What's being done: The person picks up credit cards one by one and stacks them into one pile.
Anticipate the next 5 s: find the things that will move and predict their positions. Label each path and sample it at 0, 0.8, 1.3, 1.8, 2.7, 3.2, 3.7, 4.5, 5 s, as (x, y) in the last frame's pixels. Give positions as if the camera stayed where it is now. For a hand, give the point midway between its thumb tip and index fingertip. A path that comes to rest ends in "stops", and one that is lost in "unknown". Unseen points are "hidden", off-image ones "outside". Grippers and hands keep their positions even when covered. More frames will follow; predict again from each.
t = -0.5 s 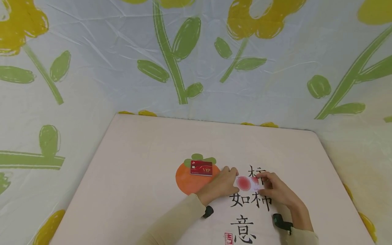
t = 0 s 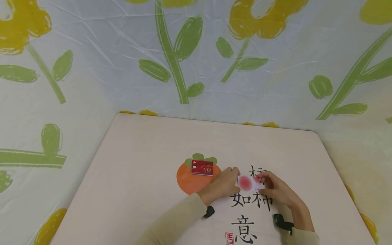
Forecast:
white card with pink-red circles: (249, 183) (249, 181) (249, 180) (246, 179) (219, 166) (202, 165) (201, 165) (202, 167) hidden
left hand: (245, 182) (245, 184) (247, 182) (245, 178) (217, 163) (201, 162) stops
right hand: (265, 183) (265, 180) (267, 177) (264, 175) (238, 164) (222, 162) stops

